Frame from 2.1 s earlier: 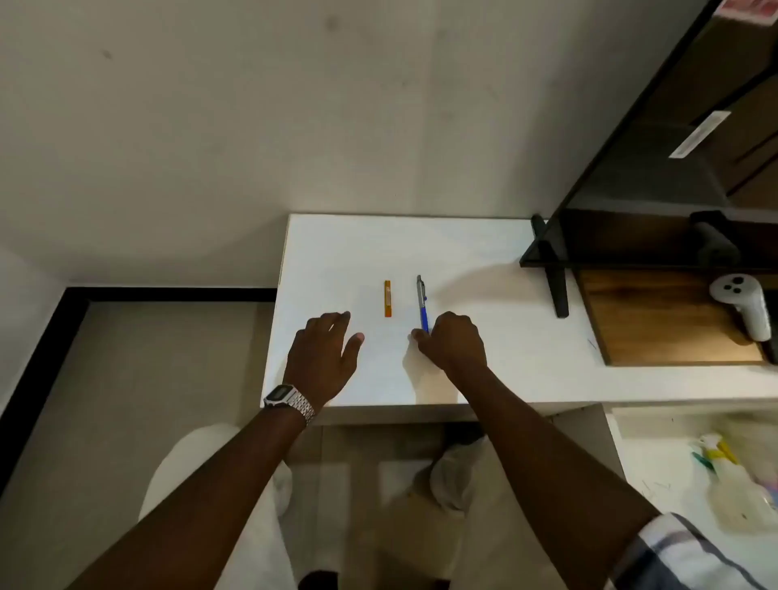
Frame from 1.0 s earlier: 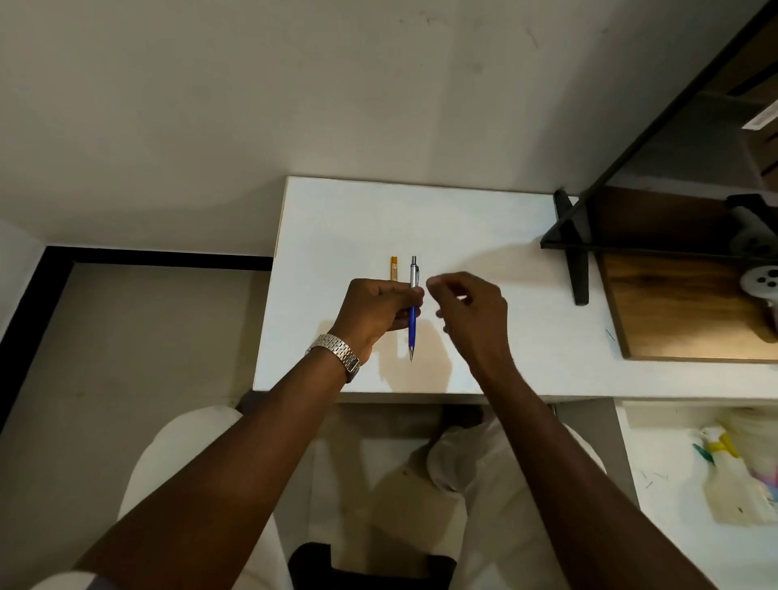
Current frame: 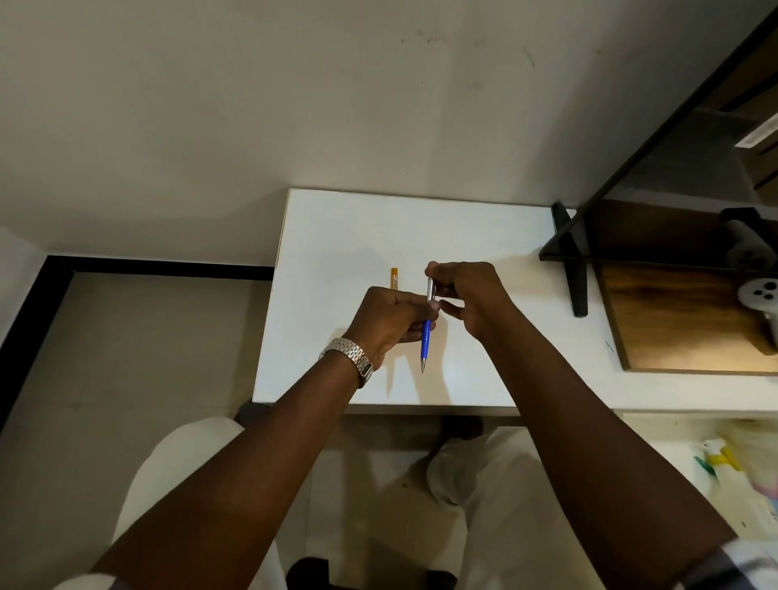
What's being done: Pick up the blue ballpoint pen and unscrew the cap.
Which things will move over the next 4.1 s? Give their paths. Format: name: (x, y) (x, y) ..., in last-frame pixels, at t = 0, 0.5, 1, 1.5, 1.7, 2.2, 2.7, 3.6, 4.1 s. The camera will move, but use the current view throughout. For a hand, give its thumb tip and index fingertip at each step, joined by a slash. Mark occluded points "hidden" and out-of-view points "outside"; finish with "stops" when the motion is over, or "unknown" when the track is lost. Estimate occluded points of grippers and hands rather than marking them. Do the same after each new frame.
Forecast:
blue and silver pen: (428, 320) (429, 357) (429, 357) (434, 363) (429, 376) (427, 372) (433, 332) (432, 322) hidden
small silver pen cap: (432, 266) hidden hidden hidden hidden hidden hidden hidden (482, 304)
left hand: (436, 308)/(436, 308) (436, 344)/(436, 342) (437, 344)/(436, 339) (439, 346)/(437, 345) (436, 362)/(433, 358) (433, 358)/(430, 354) (435, 337)/(427, 333) (443, 332)/(428, 334) (362, 305)/(363, 294)
right hand: (430, 271)/(429, 276) (485, 304)/(488, 308) (433, 306)/(441, 322) (444, 288)/(444, 292) (450, 289)/(457, 294) (445, 286)/(457, 291) (426, 306)/(433, 306) (423, 293)/(438, 305) (390, 300)/(409, 294)

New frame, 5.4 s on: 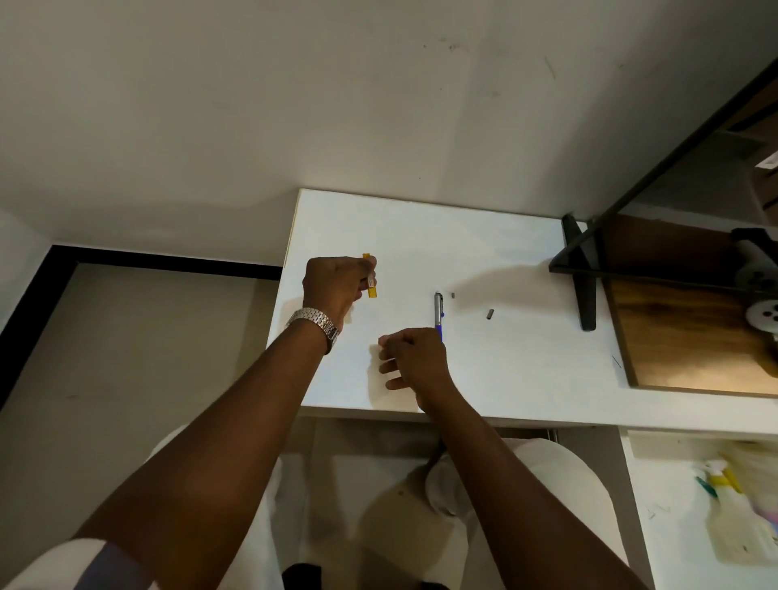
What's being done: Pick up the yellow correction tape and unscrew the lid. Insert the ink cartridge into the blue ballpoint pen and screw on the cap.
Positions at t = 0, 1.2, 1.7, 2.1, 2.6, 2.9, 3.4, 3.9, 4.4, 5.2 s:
blue and silver pen: (439, 324) (439, 324) (439, 324) (439, 324) (439, 324) (439, 324) (448, 322) (468, 309) stops
slim yellow refill case: (370, 276) (386, 272) (373, 268) (383, 296) (380, 306) stops
thin dark refill stick: hidden hidden (397, 313) (423, 320) (456, 328) (483, 322) (507, 310) (495, 258) (500, 264) (488, 279)
left hand: (371, 261)/(371, 271) (388, 258)/(389, 259) (375, 254)/(375, 254) (396, 282)/(385, 291) (396, 287)/(381, 295) (468, 309)/(435, 310) (451, 318)/(444, 315) (464, 316)/(464, 310) stops
right hand: (388, 342)/(381, 347) (386, 314)/(375, 303) (398, 335)/(390, 325) (435, 351)/(426, 342) (447, 347)/(439, 339) (473, 339)/(467, 332) (494, 327)/(491, 320) (488, 273)/(482, 268) (492, 277)/(488, 272) (485, 289)/(479, 285)

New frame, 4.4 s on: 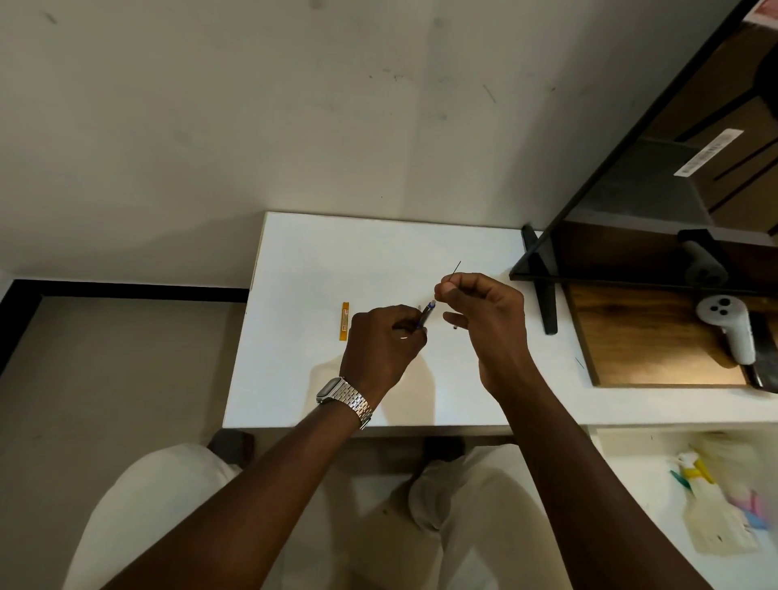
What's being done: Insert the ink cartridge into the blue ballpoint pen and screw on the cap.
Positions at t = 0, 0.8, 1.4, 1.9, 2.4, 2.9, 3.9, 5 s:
blue and silver pen: (422, 322) (421, 324) (418, 323) (405, 329) (396, 329) (398, 333) (403, 356) (324, 301)
thin dark refill stick: (452, 276) (443, 290) hidden hidden hidden hidden hidden hidden
tiny pale eraser plug: hidden hidden hidden hidden (409, 306) (410, 312) (421, 337) (330, 272)
left hand: (423, 329)/(421, 319) (424, 327)/(422, 320) (418, 329)/(420, 324) (406, 336)/(407, 332) (400, 340)/(402, 334) (401, 340)/(403, 335) (406, 356)/(407, 345) (329, 304)/(325, 293)
right hand: (446, 288)/(441, 284) (441, 301)/(436, 297) (453, 303)/(451, 290) (426, 312)/(433, 318) (412, 299)/(417, 308) (416, 310)/(413, 314) (429, 335)/(427, 340) (349, 359)/(353, 347)

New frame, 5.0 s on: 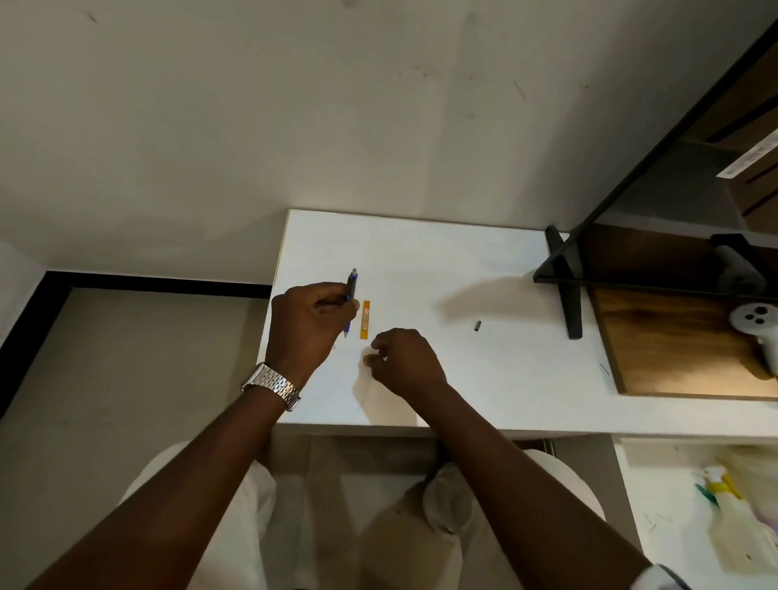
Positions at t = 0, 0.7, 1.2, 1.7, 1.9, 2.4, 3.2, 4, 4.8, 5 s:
blue and silver pen: (350, 299) (365, 305) (395, 306) (383, 319) (385, 331) (387, 366) (399, 383) (448, 350) (438, 347) (438, 347)
small silver pen cap: (478, 326) (478, 326) (468, 316) (459, 305) (424, 291) (408, 305) (413, 308) (444, 309) stops
tiny pale eraser plug: (355, 270) (370, 279) (392, 283) (396, 293) (399, 300) hidden hidden hidden hidden hidden
left hand: (353, 302)/(349, 291) (366, 309)/(364, 302) (386, 315)/(389, 311) (389, 325)/(391, 316) (394, 332)/(392, 318) (398, 340)/(398, 325) (408, 342)/(408, 333) (450, 362)/(440, 361) (388, 313)/(382, 318) (373, 307)/(355, 309)
right hand: (370, 357)/(374, 346) (389, 352)/(391, 346) (485, 331)/(485, 331) (462, 311)/(460, 319) (438, 290)/(427, 286) (424, 300)/(409, 296) (431, 299)/(410, 292) (441, 326)/(449, 325) (436, 330)/(434, 334) (387, 365)/(392, 361)

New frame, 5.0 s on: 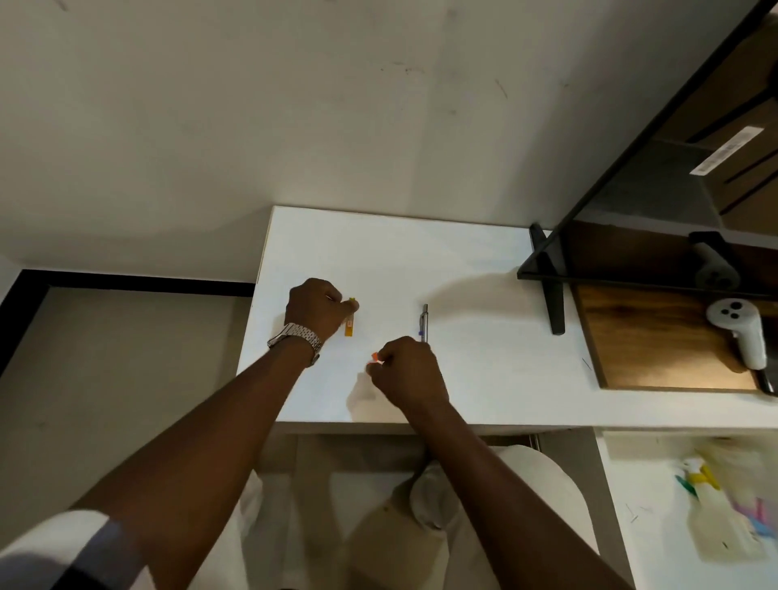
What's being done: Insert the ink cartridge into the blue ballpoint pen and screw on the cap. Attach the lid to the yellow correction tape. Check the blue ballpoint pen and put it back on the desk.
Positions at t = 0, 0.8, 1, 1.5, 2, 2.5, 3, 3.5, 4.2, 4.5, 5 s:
blue and silver pen: (424, 336) (424, 336) (424, 336) (424, 336) (424, 336) (424, 336) (424, 336) (424, 336) (424, 336) (424, 336) (404, 344)
slim yellow refill case: (350, 317) (350, 309) (353, 313) (351, 325) (355, 337) (357, 338) (364, 337) (359, 340) (355, 331) stops
small orange lid: (376, 358) (371, 352) (369, 350) (366, 346) (369, 359) (372, 361) (375, 362) (364, 356) (353, 350) stops
small silver pen cap: (425, 308) (425, 308) (425, 308) (425, 308) (425, 308) (425, 308) (425, 308) (425, 308) (425, 308) (425, 308) (423, 289)
left hand: (358, 303)/(340, 306) (364, 307)/(357, 308) (363, 307)/(361, 311) (365, 321)/(361, 323) (366, 332)/(363, 331) (368, 333)/(364, 333) (373, 335)/(369, 334) (368, 342)/(364, 340) (365, 337)/(353, 339) (365, 333)/(347, 335) (408, 346)/(402, 336)
right hand: (372, 361)/(378, 358) (376, 347)/(378, 351) (385, 339)/(381, 338) (372, 346)/(374, 343) (376, 357)/(378, 355) (380, 359)/(379, 358) (381, 358)/(380, 358) (370, 363)/(362, 361) (375, 338)/(373, 345) (431, 343)/(437, 332) (417, 333)/(430, 300)

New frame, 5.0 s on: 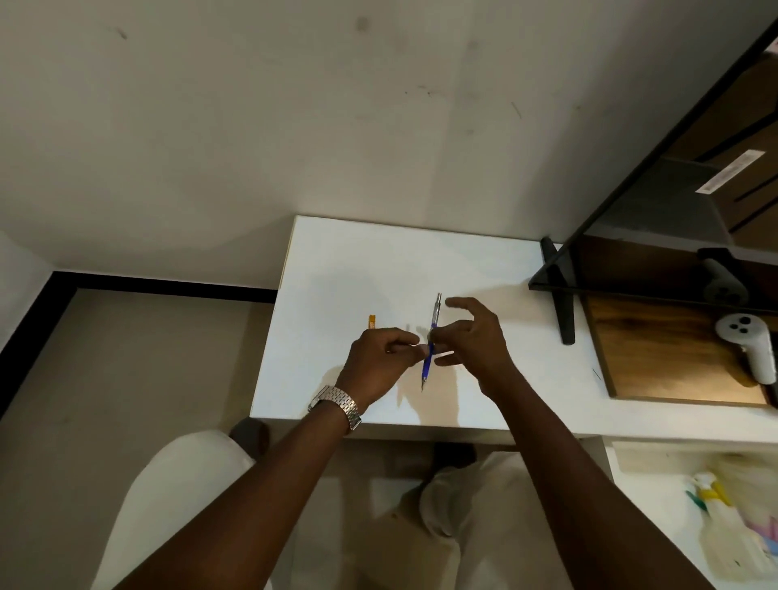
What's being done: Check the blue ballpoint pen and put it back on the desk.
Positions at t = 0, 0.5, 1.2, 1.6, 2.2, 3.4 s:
blue and silver pen: (432, 341) (555, 359) (594, 363) (567, 353) (554, 348) (426, 339)
small silver pen cap: (439, 297) (477, 215) (475, 193) (471, 192) (466, 191) (419, 309)
left hand: (425, 350)/(419, 341) (454, 307)/(452, 287) (462, 283)/(462, 262) (459, 284)/(456, 261) (453, 284)/(451, 262) (419, 350)/(415, 359)
right hand: (433, 338)/(445, 308) (466, 281)/(473, 199) (460, 253)/(466, 183) (457, 253)/(463, 180) (453, 252)/(460, 179) (410, 344)/(420, 343)

